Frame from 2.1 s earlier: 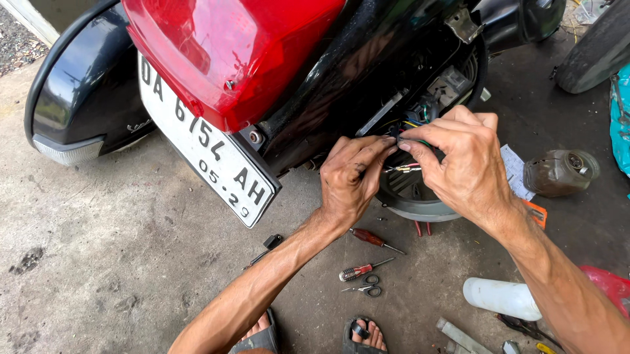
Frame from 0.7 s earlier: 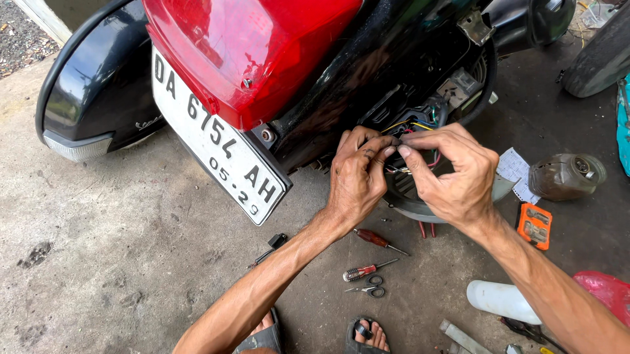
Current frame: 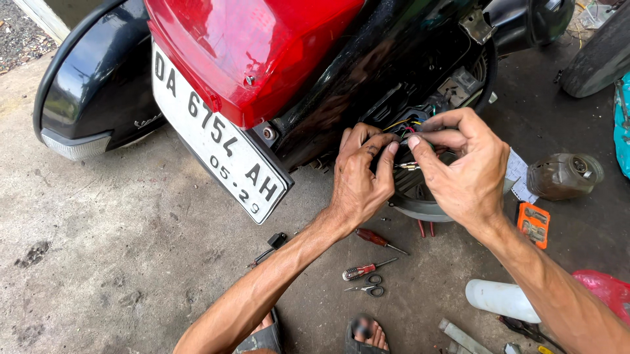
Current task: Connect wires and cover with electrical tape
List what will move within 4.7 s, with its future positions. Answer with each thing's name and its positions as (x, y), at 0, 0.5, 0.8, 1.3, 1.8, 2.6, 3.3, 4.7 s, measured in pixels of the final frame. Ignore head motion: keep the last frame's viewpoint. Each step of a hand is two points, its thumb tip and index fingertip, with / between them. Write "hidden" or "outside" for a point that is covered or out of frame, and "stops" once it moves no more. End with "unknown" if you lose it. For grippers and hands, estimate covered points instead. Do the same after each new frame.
left hand: (392, 143)/(398, 141) (393, 142)/(396, 139) (393, 143)/(393, 141) (392, 145)/(393, 142) (393, 144)/(395, 139) (393, 151)/(388, 136) (386, 137)/(378, 140) (386, 135)/(380, 143)
right hand: (415, 137)/(428, 126) (409, 139)/(401, 144) (410, 141)/(404, 142) (409, 155)/(412, 142) (410, 144)/(413, 144) (410, 142)/(411, 137) (419, 128)/(420, 119) (412, 125)/(416, 119)

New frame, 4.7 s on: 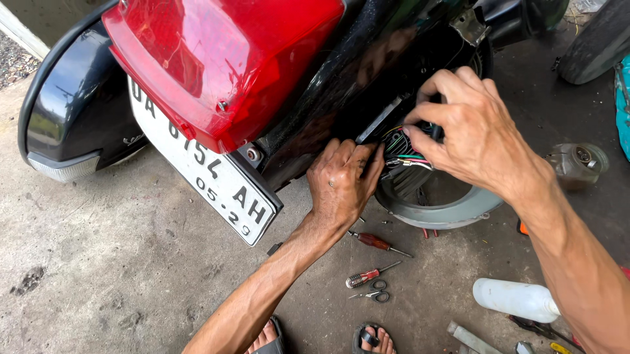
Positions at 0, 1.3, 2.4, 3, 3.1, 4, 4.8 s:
black finned module with colored wires: (402, 149) (401, 151) (405, 155) (407, 151) (407, 152) (405, 156) (416, 156)
left hand: (380, 144)/(374, 153) (378, 154)/(376, 140) (381, 156)/(379, 145) (381, 154)/(383, 141) (381, 153)/(383, 139) (379, 159)/(379, 143) (400, 163)/(398, 149)
right hand: (406, 133)/(410, 126) (408, 150)/(421, 141) (412, 143)/(417, 140) (421, 125)/(417, 127) (416, 125)/(409, 119) (408, 129)/(419, 127) (416, 126)/(424, 121)

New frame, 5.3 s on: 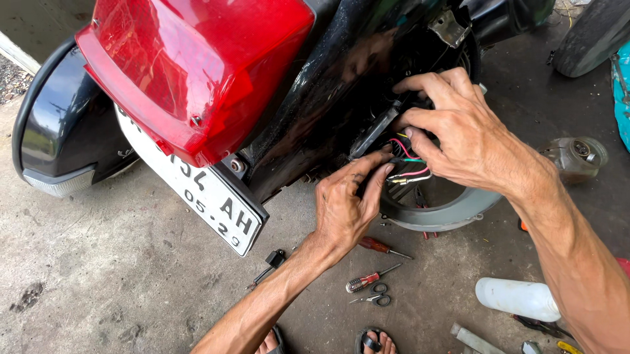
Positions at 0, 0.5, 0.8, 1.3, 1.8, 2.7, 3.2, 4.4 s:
black finned module with colored wires: (404, 160) (404, 160) (402, 161) (396, 159) (388, 164) (390, 168) (393, 164) (385, 167)
left hand: (390, 167)/(391, 154) (389, 167)/(389, 156) (379, 169)/(380, 158) (370, 164)/(367, 149) (368, 165)/(364, 160) (373, 171)/(372, 155) (371, 162)/(366, 161) (362, 172)/(369, 153)
right hand: (411, 133)/(404, 131) (409, 135)/(409, 133) (409, 140)/(403, 136) (397, 149)/(404, 138) (394, 142)/(410, 137) (386, 146)/(385, 140) (391, 146)/(393, 138) (404, 142)/(403, 156)

